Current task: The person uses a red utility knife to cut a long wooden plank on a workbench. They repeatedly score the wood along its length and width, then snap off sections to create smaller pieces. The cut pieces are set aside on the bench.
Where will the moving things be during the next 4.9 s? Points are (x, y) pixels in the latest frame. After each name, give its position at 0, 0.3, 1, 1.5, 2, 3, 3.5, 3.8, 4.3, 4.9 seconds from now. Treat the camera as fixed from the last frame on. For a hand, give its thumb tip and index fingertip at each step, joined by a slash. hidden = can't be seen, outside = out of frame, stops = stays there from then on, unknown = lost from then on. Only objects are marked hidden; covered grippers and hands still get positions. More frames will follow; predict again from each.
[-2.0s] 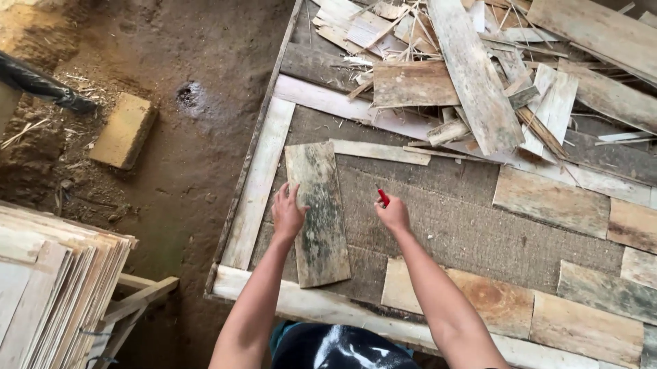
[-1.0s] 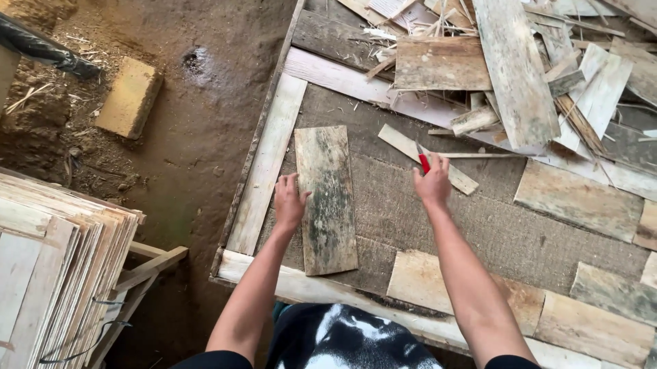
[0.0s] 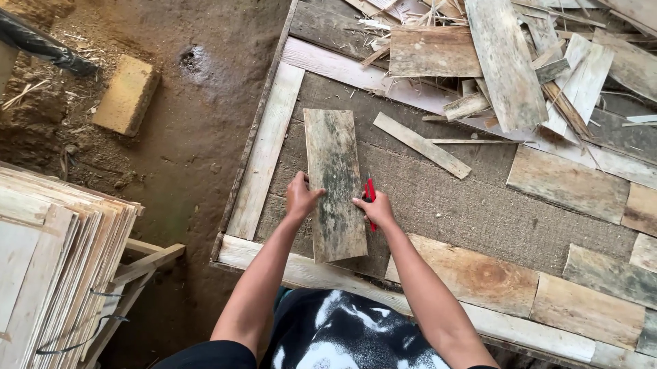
red utility knife: (371, 198) (373, 197) (441, 162) (404, 193) (380, 198) (374, 208) (384, 199) (463, 190) (412, 189) (397, 207)
wide dark-stained wooden plank: (335, 184) (337, 177) (327, 180) (330, 166) (329, 171) (339, 161) (369, 139) (349, 157) (336, 167) (348, 158)
left hand: (326, 195)/(311, 186) (326, 188)/(314, 178) (325, 162)/(333, 160) (333, 144)/(334, 120) (323, 174)/(320, 149) (309, 147)/(312, 142) (342, 136)/(342, 128) (344, 143)/(359, 143) (355, 153)/(355, 149) (338, 161)/(328, 147)
right hand: (354, 202)/(362, 198) (355, 200)/(363, 197) (413, 163)/(419, 156) (381, 199)/(386, 191) (369, 209)/(371, 207) (357, 221)/(366, 216) (363, 199)/(365, 199) (450, 177)/(453, 179) (391, 200)/(391, 192) (373, 209)/(381, 203)

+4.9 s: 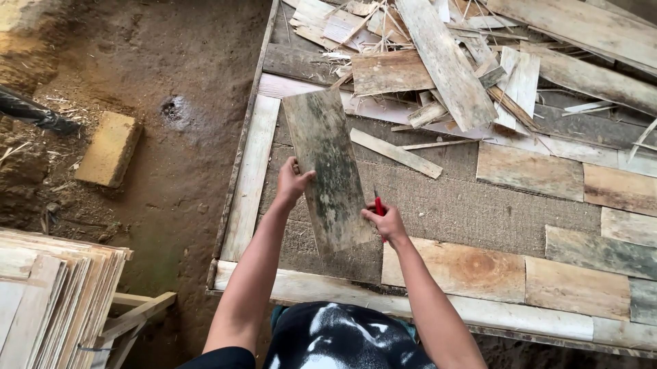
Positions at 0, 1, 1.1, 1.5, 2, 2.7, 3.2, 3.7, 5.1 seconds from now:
red utility knife: (379, 208) (360, 209) (361, 208) (360, 184) (335, 124) (327, 121) (320, 118) (319, 121) (322, 128)
wide dark-stained wooden plank: (327, 170) (321, 189) stops
left hand: (318, 174)/(308, 163) (309, 191)/(293, 183) (312, 184)/(295, 171) (326, 168)/(321, 135) (323, 172)/(319, 139) (323, 171)/(319, 137) (323, 172)/(315, 139) (321, 171)/(316, 140) (321, 166)/(314, 138)
right hand: (357, 213)/(364, 207) (353, 218)/(353, 216) (353, 217)/(353, 216) (357, 199)/(359, 198) (329, 134)/(336, 137) (324, 132)/(329, 133) (315, 131)/(321, 132) (309, 131)/(320, 135) (311, 136)/(328, 137)

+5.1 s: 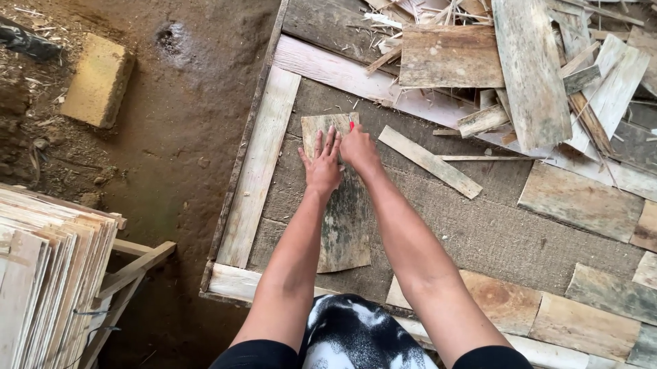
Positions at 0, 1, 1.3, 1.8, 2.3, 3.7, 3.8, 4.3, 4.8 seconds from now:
red utility knife: (352, 127) (357, 150) (358, 155) (356, 152) (358, 154) (362, 200) (362, 201) (362, 205) (363, 218)
left hand: (343, 169)/(339, 135) (343, 168)/(339, 133) (342, 168)/(339, 134) (341, 167)/(343, 136) (343, 167)/(343, 135) (347, 195)/(346, 165) (348, 197)/(344, 168) (349, 219)/(348, 192) (348, 232)/(351, 206)
right hand: (337, 137)/(356, 137) (347, 165)/(359, 159) (352, 168)/(360, 159) (351, 168)/(354, 173) (353, 169)/(356, 176) (360, 215)/(360, 222) (359, 217)/(361, 222) (358, 220)/(362, 222) (358, 235)/(360, 239)

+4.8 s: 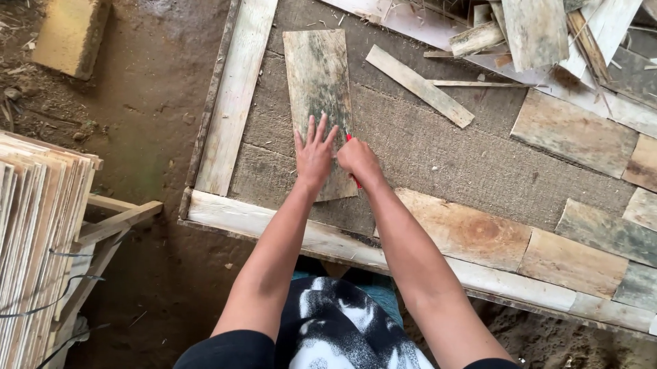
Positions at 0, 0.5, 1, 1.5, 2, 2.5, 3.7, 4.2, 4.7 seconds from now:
red utility knife: (349, 140) (350, 160) (351, 179) (353, 184) (353, 186) (354, 198) (357, 212) stops
left hand: (334, 158)/(337, 129) (333, 161)/(337, 131) (334, 163)/(336, 131) (333, 190)/(340, 161) (337, 186)/(341, 160) stops
right hand: (344, 157)/(347, 165) (346, 175)/(347, 182) (351, 193)/(354, 193) (349, 200)/(351, 205) (348, 202)/(349, 210) (353, 214)/(354, 218) (359, 226)/(360, 222) stops

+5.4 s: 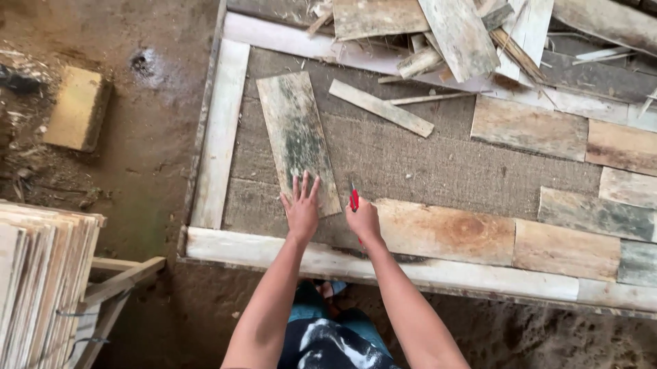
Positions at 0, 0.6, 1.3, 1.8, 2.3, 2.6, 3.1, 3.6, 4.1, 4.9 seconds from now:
red utility knife: (354, 200) (339, 172) (410, 147) (459, 143) (445, 150) (433, 148) (460, 137) (460, 144) (447, 146) (426, 175)
wide dark-stained wooden plank: (300, 146) (300, 150) (358, 128) (400, 152) (396, 144) (391, 149) (389, 159) (390, 160) (395, 163) (372, 133)
thin dark-stained wood strip: hidden hidden hidden hidden hidden (401, 153) (405, 165) (404, 166) (400, 151) (392, 126)
left hand: (320, 207)/(318, 178) (293, 161)/(270, 150) (352, 147)/(333, 129) (389, 173)/(376, 144) (393, 168)/(382, 146) (396, 166)/(385, 153) (388, 178)/(381, 164) (385, 179)/(383, 159) (399, 176)/(398, 153) (383, 135)/(367, 116)
right hand: (349, 205)/(351, 211) (325, 179)/(332, 177) (391, 140)/(390, 140) (448, 124)/(448, 131) (417, 142)/(424, 143) (414, 150)/(419, 152) (431, 127)/(439, 128) (458, 121)/(454, 127) (444, 129)/(437, 128) (404, 166)/(407, 169)

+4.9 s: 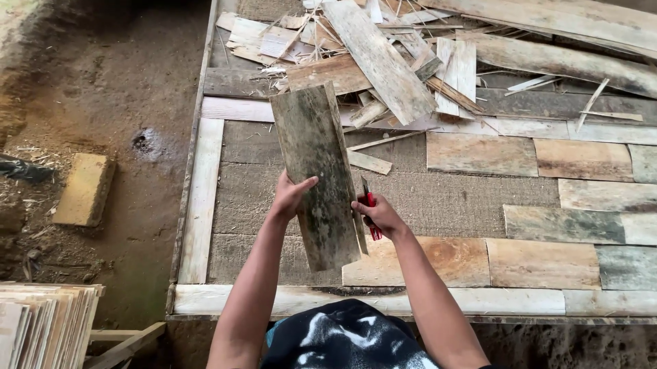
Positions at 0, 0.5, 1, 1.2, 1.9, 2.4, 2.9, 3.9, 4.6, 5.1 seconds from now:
red utility knife: (371, 208) (379, 171) (381, 167) (382, 163) (406, 141) (321, 179) (275, 144) (273, 147) (278, 166) (282, 168)
wide dark-stained wooden plank: (317, 178) (328, 191) (319, 198) (320, 196) (276, 212) (275, 210) stops
thin dark-stained wood strip: (347, 169) (358, 187) (364, 196) (364, 194) (377, 133) (345, 95) stops
left hand: (324, 179)/(310, 166) (330, 194)/(321, 187) (320, 191)/(311, 191) (321, 193)/(312, 194) (275, 194)/(263, 193) (268, 193)/(244, 186) (276, 180)/(268, 156) stops
right hand: (350, 203)/(354, 205) (357, 159)/(361, 161) (356, 157)/(367, 173) (364, 150)/(371, 169) (416, 106)/(410, 122) (311, 173)/(312, 173) (272, 151)/(282, 155) (270, 156)/(279, 159) (274, 177)/(284, 178) (279, 177)/(286, 183)

